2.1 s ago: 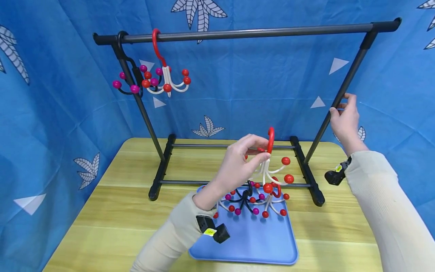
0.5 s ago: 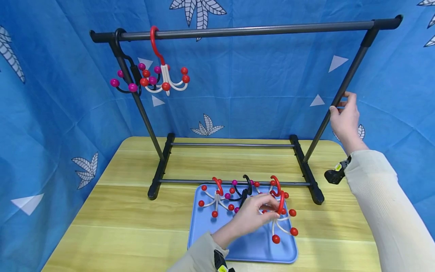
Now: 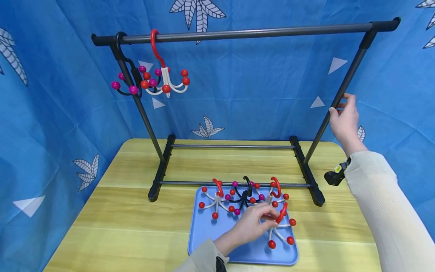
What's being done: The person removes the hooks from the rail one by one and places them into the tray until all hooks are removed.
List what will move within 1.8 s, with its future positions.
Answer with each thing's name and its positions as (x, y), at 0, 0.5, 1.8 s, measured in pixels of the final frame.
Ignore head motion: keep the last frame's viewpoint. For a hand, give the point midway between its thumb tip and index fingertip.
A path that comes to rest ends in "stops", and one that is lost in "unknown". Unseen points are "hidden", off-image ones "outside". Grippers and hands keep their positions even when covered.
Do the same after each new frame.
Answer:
left hand: (280, 221) (276, 220) (211, 118)

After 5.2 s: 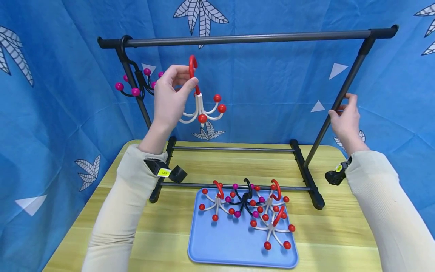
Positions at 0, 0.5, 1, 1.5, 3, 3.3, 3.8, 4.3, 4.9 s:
white multi-prong hanger with red hook: (199, 102) (209, 121) (219, 143) (227, 168) (247, 217) (247, 221) (246, 226) (247, 230) (247, 230)
left hand: (198, 75) (207, 98) (219, 124) (228, 153) (248, 208) (247, 212) (249, 219) (249, 226) (230, 193)

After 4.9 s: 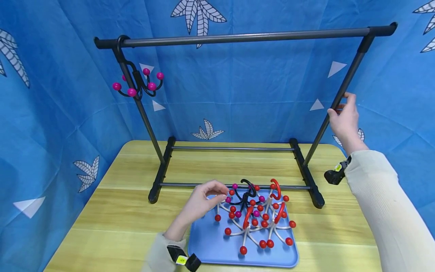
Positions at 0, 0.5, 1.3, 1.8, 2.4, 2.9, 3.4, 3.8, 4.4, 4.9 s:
black multi-prong hanger with pink balls: (137, 78) (137, 78) (137, 78) (137, 78) (138, 76) (137, 77) (140, 71) (146, 77) (165, 98) (177, 125)
left hand: (229, 193) (201, 150) (159, 89) (128, 63) (129, 51) (129, 51) (131, 44) (137, 50) (156, 75) (170, 105)

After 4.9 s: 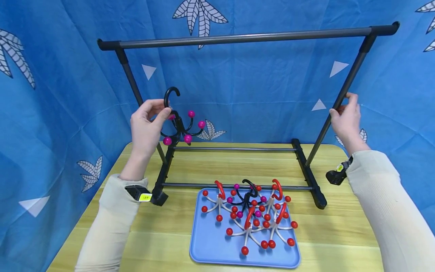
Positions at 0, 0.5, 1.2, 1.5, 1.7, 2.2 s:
black multi-prong hanger with pink balls: (179, 125) (187, 147) (195, 177) (199, 192) (203, 200) (209, 214)
left hand: (172, 106) (180, 132) (189, 165) (196, 180) (200, 190) (208, 207)

